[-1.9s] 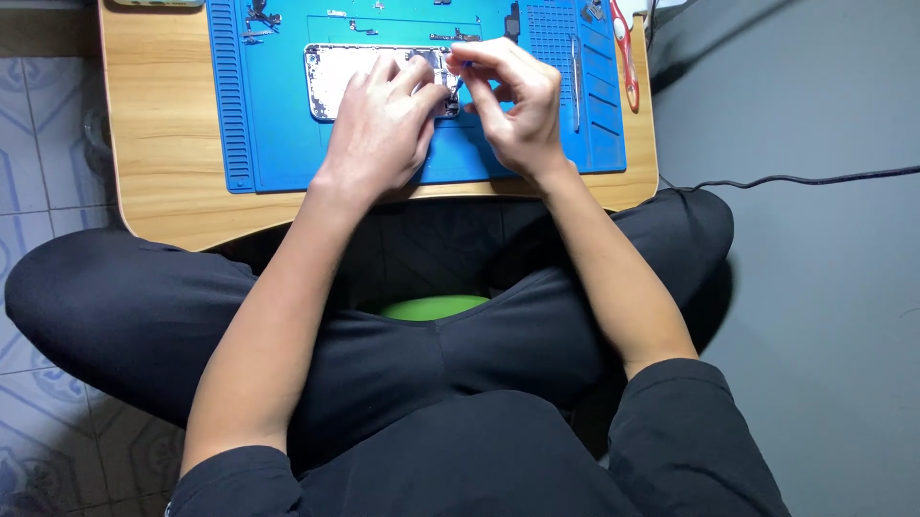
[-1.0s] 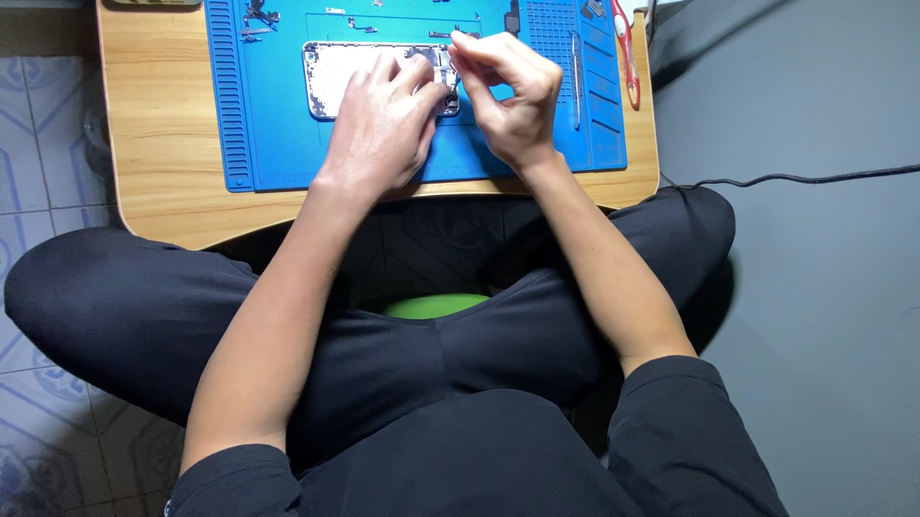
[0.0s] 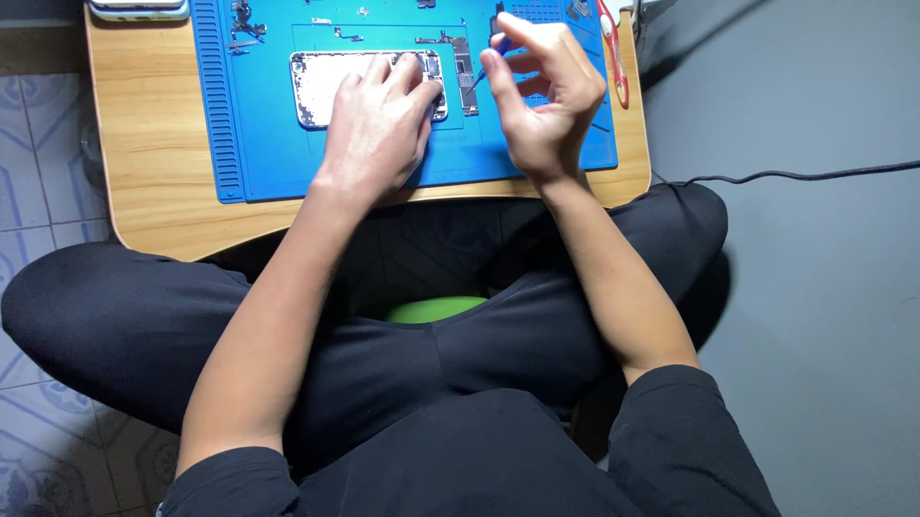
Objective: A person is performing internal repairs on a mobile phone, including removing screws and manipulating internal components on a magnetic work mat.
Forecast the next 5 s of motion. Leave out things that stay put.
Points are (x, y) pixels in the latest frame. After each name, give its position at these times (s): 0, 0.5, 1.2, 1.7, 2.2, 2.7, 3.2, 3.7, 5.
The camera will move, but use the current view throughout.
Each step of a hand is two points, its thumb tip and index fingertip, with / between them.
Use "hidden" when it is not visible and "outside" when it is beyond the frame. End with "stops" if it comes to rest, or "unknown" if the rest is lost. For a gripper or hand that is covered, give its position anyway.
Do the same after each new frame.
blue precision screwdriver: (492, 55) (504, 56) (480, 66) (490, 62) (419, 130) (475, 73) (499, 75) (506, 78) (509, 64)
left hand: (422, 112)/(431, 79) (430, 110)/(431, 79) (439, 97)/(436, 89) (404, 68)/(393, 71) (388, 44)/(378, 34) (402, 70)/(403, 66) (446, 109)/(440, 85) (449, 113)/(445, 95) (451, 121)/(438, 91)
right hand: (483, 53)/(498, 16) (491, 48)/(499, 44) (477, 62)/(475, 49) (478, 73)/(490, 49) (409, 143)/(415, 119) (462, 87)/(483, 54) (488, 82)/(516, 54) (495, 87)/(521, 60) (490, 71)/(515, 46)

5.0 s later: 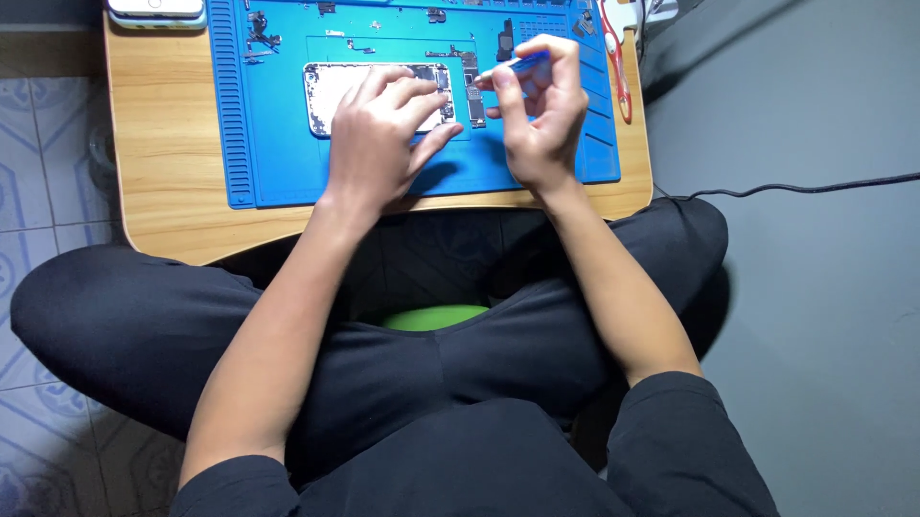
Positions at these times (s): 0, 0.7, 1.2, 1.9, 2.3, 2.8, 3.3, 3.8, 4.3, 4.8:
blue precision screwdriver: (515, 69) (472, 68) (474, 68) (472, 69) (466, 68) (464, 68) (469, 71) stops
left hand: (457, 125)/(444, 95) (452, 117)/(435, 98) (456, 118)/(441, 95) (457, 119)/(443, 95) (460, 120)/(443, 93) (460, 119)/(443, 94) (452, 127)/(444, 99) (435, 117)/(431, 107) (449, 120)/(437, 92) (448, 119)/(435, 95)
right hand: (496, 75)/(521, 51) (458, 76)/(465, 51) (461, 76)/(468, 51) (460, 78)/(466, 52) (456, 71)/(460, 60) (463, 53)/(462, 20) (467, 51)/(461, 48) (464, 62)/(467, 58) (462, 75)/(470, 69) (463, 78)/(472, 52)

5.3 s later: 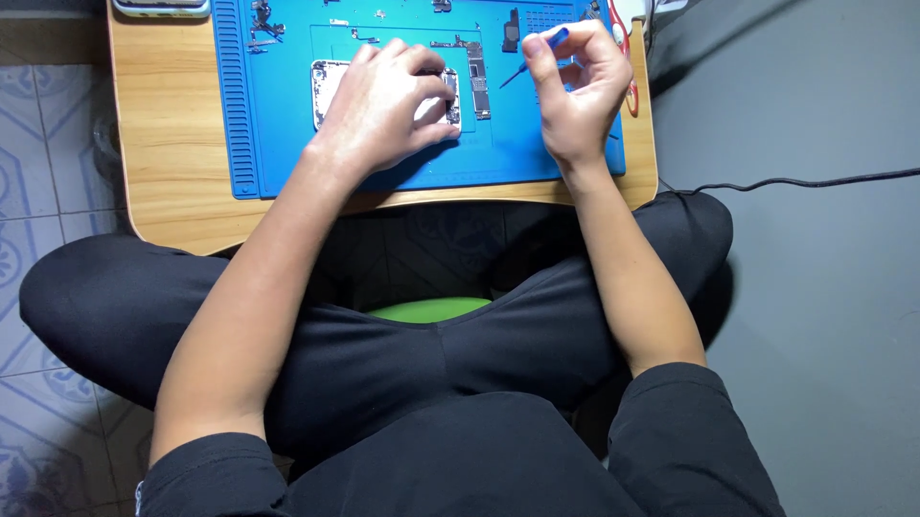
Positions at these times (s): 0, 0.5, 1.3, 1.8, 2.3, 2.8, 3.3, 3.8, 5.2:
blue precision screwdriver: (538, 55) (482, 105) (448, 141) (512, 78) (510, 81) (520, 93) (521, 94) (520, 95) (497, 74)
left hand: (453, 126)/(442, 102) (438, 82)/(430, 63) (394, 68)/(388, 69) (462, 114)/(456, 100) (461, 103)/(457, 96) (466, 125)/(467, 118) (469, 127)/(468, 120) (466, 124)/(464, 117) (458, 140)/(442, 106)
right hand: (529, 44)/(538, 46) (478, 95)/(473, 98) (445, 129)/(446, 133) (518, 72)/(515, 65) (521, 72)/(516, 64) (531, 88)/(523, 80) (533, 92)/(524, 82) (530, 92)/(523, 80) (480, 67)/(486, 70)

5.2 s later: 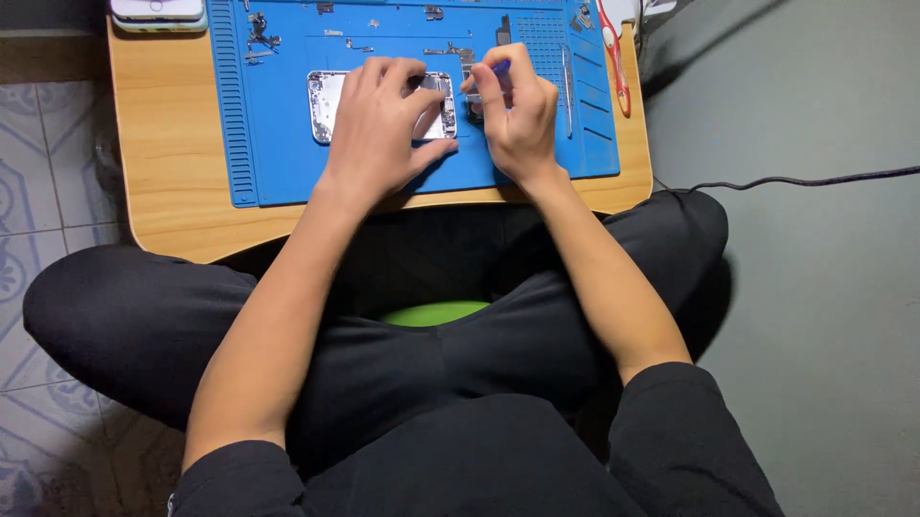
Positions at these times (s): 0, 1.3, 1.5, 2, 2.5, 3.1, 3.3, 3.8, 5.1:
blue precision screwdriver: (490, 75) (479, 73) (470, 78) (462, 70) (463, 77) (463, 74) (464, 71) (465, 69) (462, 160)
left hand: (453, 141)/(435, 107) (451, 131)/(438, 96) (451, 131)/(438, 96) (452, 128)/(438, 96) (453, 137)/(437, 104) (453, 139)/(436, 109) (452, 137)/(437, 108) (452, 135)/(441, 88) (413, 88)/(417, 85)
right hand: (473, 68)/(480, 71) (462, 69)/(466, 72) (453, 70)/(461, 72) (461, 52)/(455, 22) (461, 57)/(460, 35) (461, 58)/(456, 44) (462, 61)/(456, 42) (456, 63)/(460, 49) (454, 158)/(449, 154)

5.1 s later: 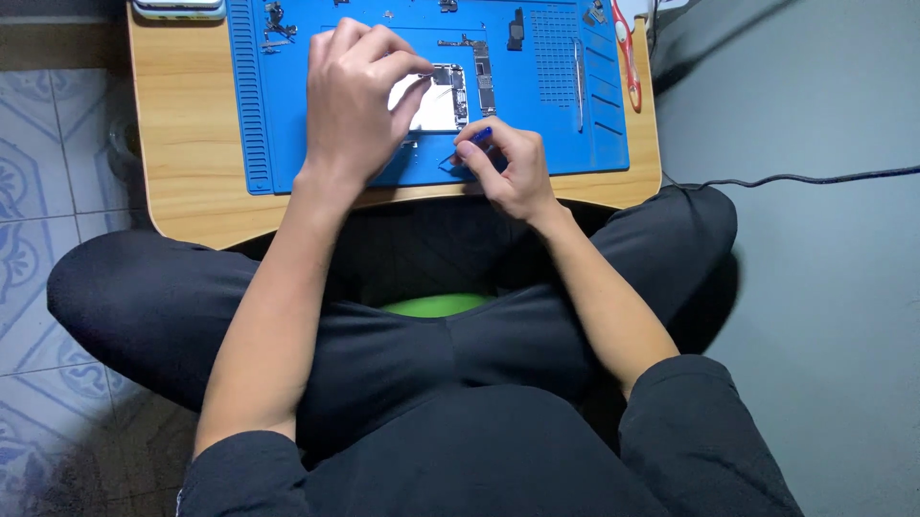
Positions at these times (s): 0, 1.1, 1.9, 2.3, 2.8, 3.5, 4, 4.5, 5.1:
blue precision screwdriver: (469, 146) (525, 73) (531, 70) (533, 75) (530, 73) (530, 73) (531, 73) (501, 21) (487, 24)
left hand: (422, 73)/(426, 70) (474, 103)/(475, 93) (473, 109)/(474, 95) (475, 115)/(471, 94) (475, 111)/(473, 94) (476, 109)/(475, 92) (482, 113)/(475, 84) (483, 120)/(455, 64) (477, 108)/(456, 53)
right hand: (461, 144)/(457, 140) (529, 64)/(518, 62) (542, 63)/(525, 63) (540, 65)/(527, 69) (536, 64)/(524, 67) (538, 64)/(525, 68) (541, 64)/(527, 65) (490, 20)/(488, 19) (474, 26)/(475, 22)

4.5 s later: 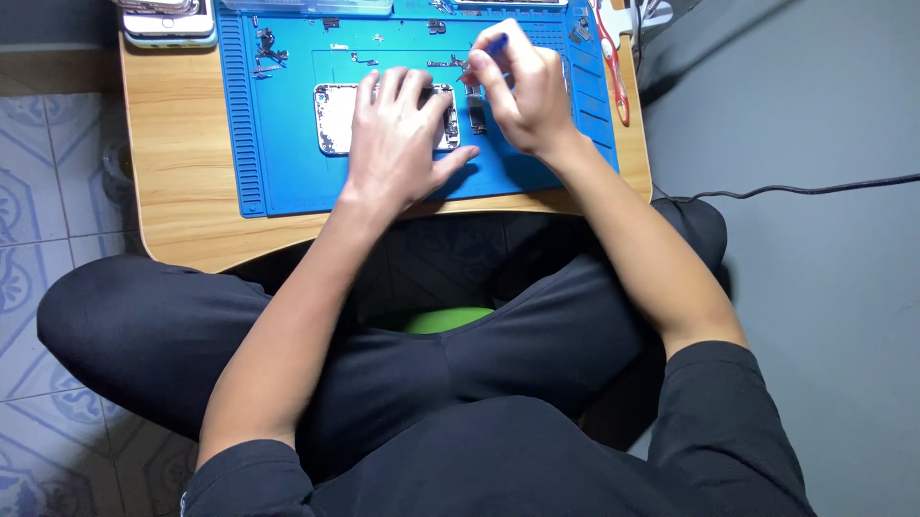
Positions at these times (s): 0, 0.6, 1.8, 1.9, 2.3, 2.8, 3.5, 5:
left hand: (473, 147)/(443, 95) (467, 135)/(444, 85) (468, 135)/(448, 84) (468, 134)/(450, 86) (452, 93)/(447, 82) (451, 95)/(451, 83) (449, 93)/(449, 84) (476, 125)/(445, 97)

